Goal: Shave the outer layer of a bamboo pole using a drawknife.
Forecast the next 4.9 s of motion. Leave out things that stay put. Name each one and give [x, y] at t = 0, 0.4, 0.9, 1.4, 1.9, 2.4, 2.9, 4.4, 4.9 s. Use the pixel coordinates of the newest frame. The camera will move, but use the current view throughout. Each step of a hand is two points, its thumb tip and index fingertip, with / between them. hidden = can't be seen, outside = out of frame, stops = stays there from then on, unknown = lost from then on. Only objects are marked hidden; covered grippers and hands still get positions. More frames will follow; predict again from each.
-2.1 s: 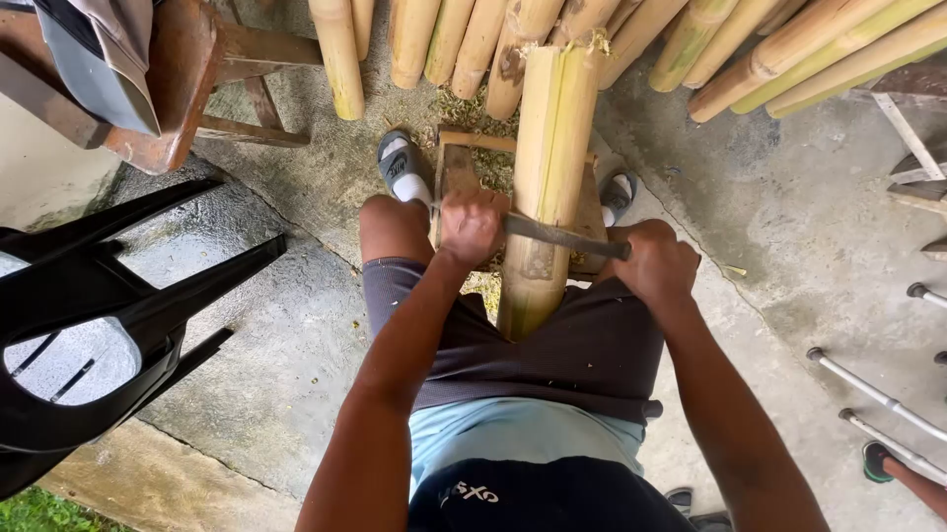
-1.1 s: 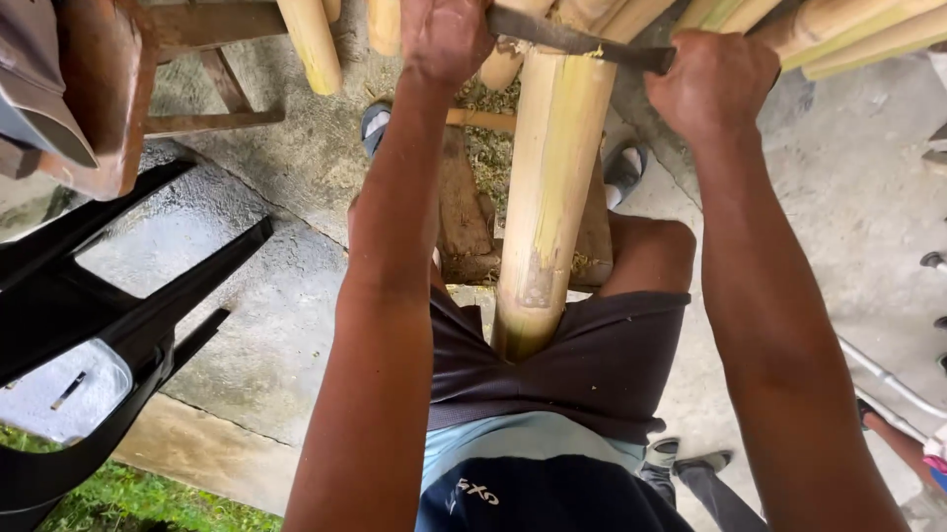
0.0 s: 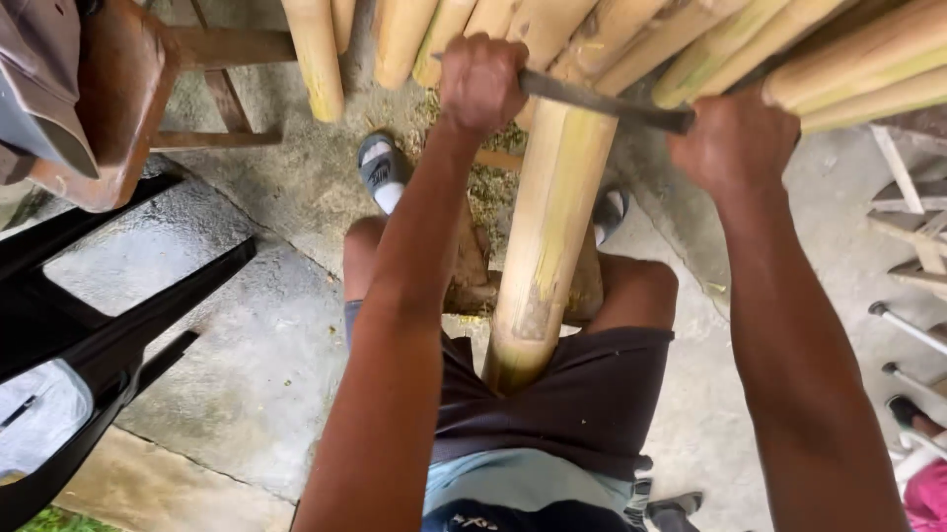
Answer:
dark metal drawknife: [607, 105] [605, 150] [600, 133] [593, 47] [591, 108] [599, 136] [582, 174] [605, 49] [588, 119]
left hand: [521, 25]/[512, 53] [517, 98]/[500, 122] [504, 80]/[497, 96] [490, 42]/[489, 28] [495, 56]/[493, 57] [504, 93]/[498, 106] [500, 116]/[494, 125] unknown
right hand: [685, 118]/[703, 122] [671, 161]/[692, 172] [675, 141]/[696, 134] [668, 100]/[695, 91] [664, 116]/[683, 117] [655, 155]/[680, 164] [636, 186]/[653, 190] [652, 92]/[678, 82] [630, 139]/[643, 146]

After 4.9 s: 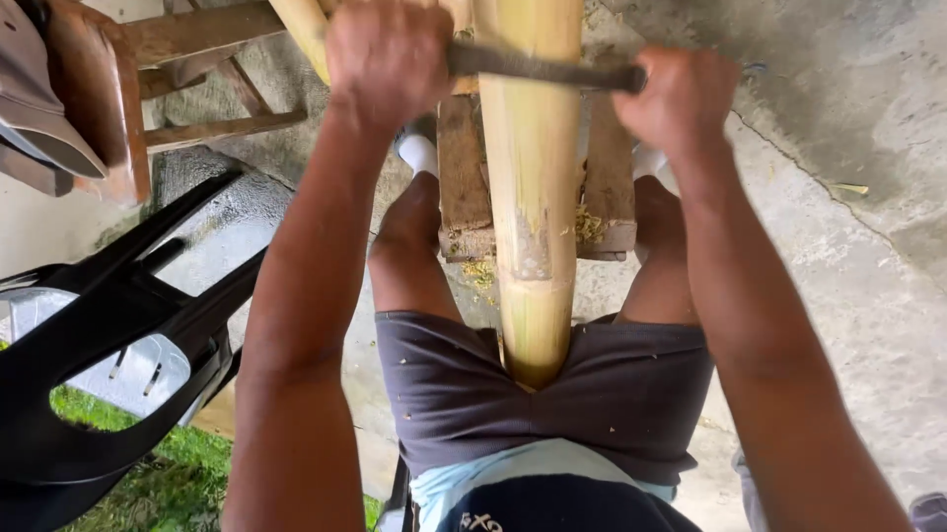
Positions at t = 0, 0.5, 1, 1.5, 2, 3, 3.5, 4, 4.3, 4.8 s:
dark metal drawknife: [550, 71] [572, 32] [557, 305] [555, 235] [554, 103] [557, 256] [554, 90] [546, 127] [548, 208] [547, 297]
left hand: [442, 50]/[423, 55] [429, 29]/[421, 23] [488, 296]/[470, 303] [489, 231]/[450, 235] unknown
right hand: [618, 79]/[637, 85] [671, 29]/[676, 26] [615, 300]/[633, 298] [624, 226]/[641, 230] [641, 105]/[666, 95] [619, 259]/[634, 255] [632, 106]/[653, 83] [589, 145]/[619, 146] [572, 212]/[612, 208] [569, 300]/[605, 298]

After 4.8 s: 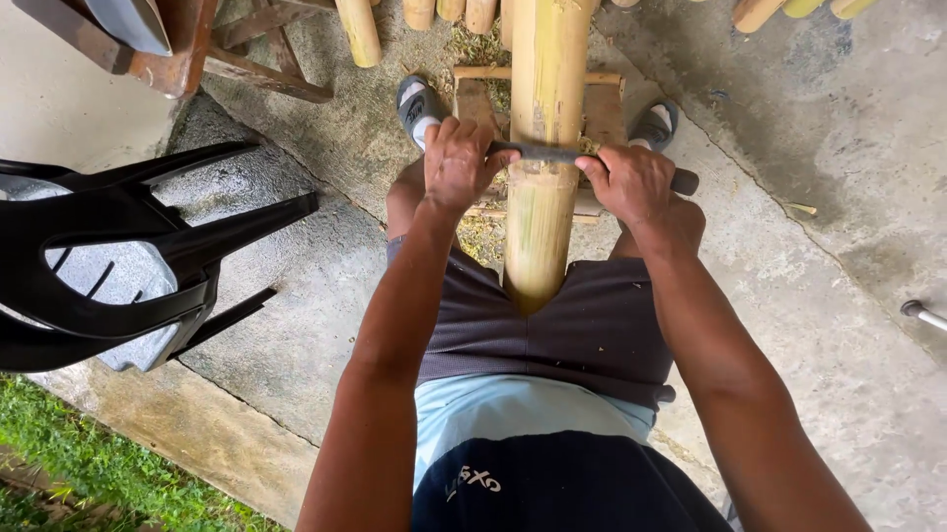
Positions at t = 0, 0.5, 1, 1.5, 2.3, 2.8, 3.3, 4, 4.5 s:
dark metal drawknife: [556, 155] [558, 62] [555, 113] [560, 141] [557, 133] [562, 117] [564, 92] [563, 155] [567, 147]
left hand: [521, 155]/[486, 152] [523, 60]/[488, 59] [519, 116]/[483, 109] [520, 143]/[486, 137] [522, 129]/[488, 121] [525, 113]/[485, 112] [534, 89]/[502, 74] [528, 154]/[492, 145] [535, 149]/[499, 152]
right hand: [576, 162]/[608, 171] [582, 67]/[608, 76] [576, 122]/[607, 136] [578, 147]/[608, 158] [576, 137]/[606, 149] [582, 120]/[609, 133] [590, 105]/[617, 125] [584, 156]/[612, 170] [590, 153]/[613, 164]

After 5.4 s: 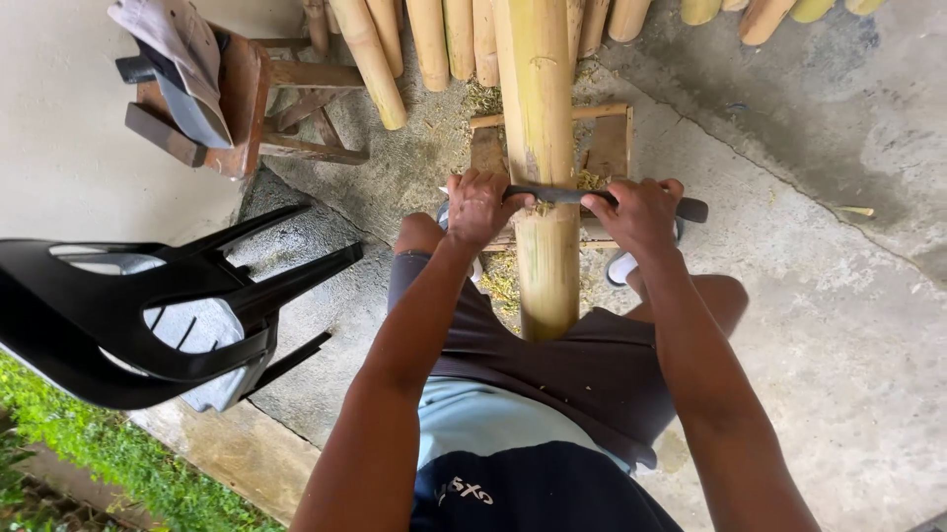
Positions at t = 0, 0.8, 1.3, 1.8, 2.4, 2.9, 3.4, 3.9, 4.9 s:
dark metal drawknife: [571, 197] [572, 126] [572, 171] [566, 131] [573, 163] [576, 200] [572, 152] [579, 202] [578, 184]
left hand: [534, 201]/[502, 199] [539, 117]/[505, 114] [539, 167]/[510, 167] [528, 140]/[496, 145] [541, 169]/[512, 165] [543, 209]/[512, 204] [541, 155]/[512, 150] [549, 201]/[521, 198] [542, 193]/[515, 190]
right hand: [582, 202]/[609, 209] [588, 123]/[611, 130] [586, 171]/[617, 188] [577, 134]/[609, 149] [589, 173]/[617, 184] [589, 213]/[617, 220] [587, 160]/[614, 171] [596, 202]/[617, 208] [591, 190]/[624, 196]

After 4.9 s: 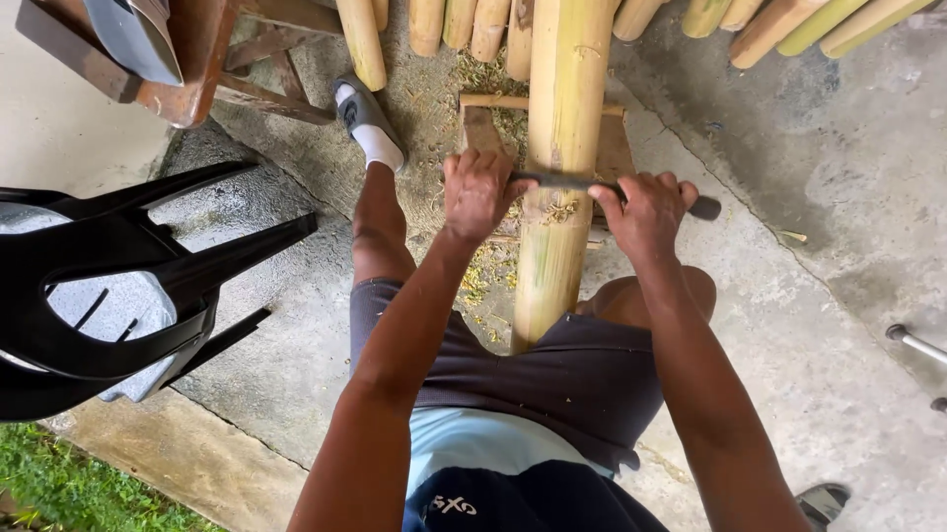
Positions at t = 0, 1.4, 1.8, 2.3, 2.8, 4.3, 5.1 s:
dark metal drawknife: [577, 183] [582, 226] [586, 133] [578, 199] [582, 191] [581, 185] [589, 154]
left hand: [538, 188]/[507, 178] [542, 224]/[511, 212] [545, 137]/[505, 133] [534, 201]/[505, 191] [537, 194]/[502, 192] [537, 183]/[505, 180] [541, 156]/[506, 153]
right hand: [590, 192]/[620, 203] [593, 223]/[623, 228] [597, 145]/[626, 151] [590, 204]/[621, 219] [594, 196]/[624, 212] [593, 189]/[620, 205] [601, 161]/[628, 179]

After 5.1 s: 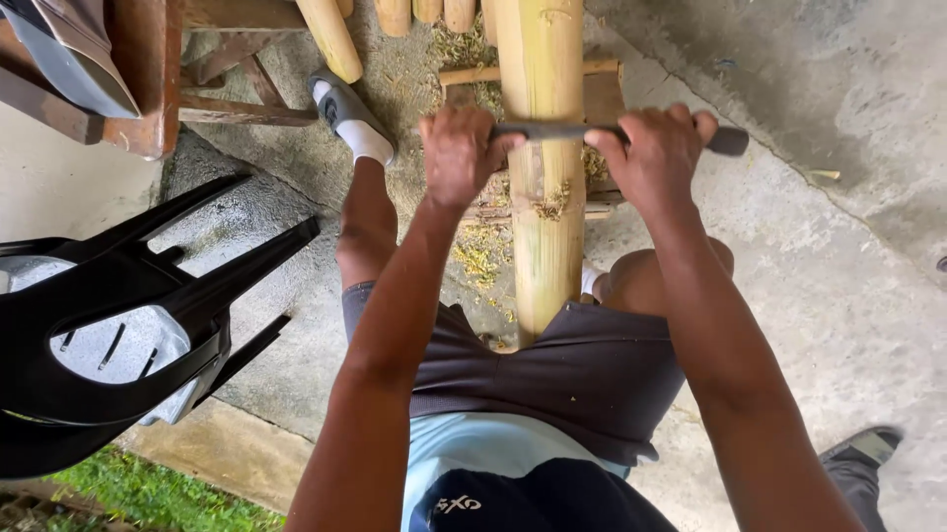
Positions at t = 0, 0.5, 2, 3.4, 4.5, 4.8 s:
dark metal drawknife: [577, 132] [570, 161] outside [576, 157] [579, 87] [583, 206]
left hand: [524, 143]/[487, 142] [514, 168]/[480, 170] outside [521, 180]/[489, 183] [517, 103]/[482, 105] [530, 212]/[498, 208]
right hand: [591, 138]/[624, 152] [584, 160]/[616, 174] outside [584, 168]/[627, 179] [592, 98]/[627, 107] [596, 202]/[631, 211]

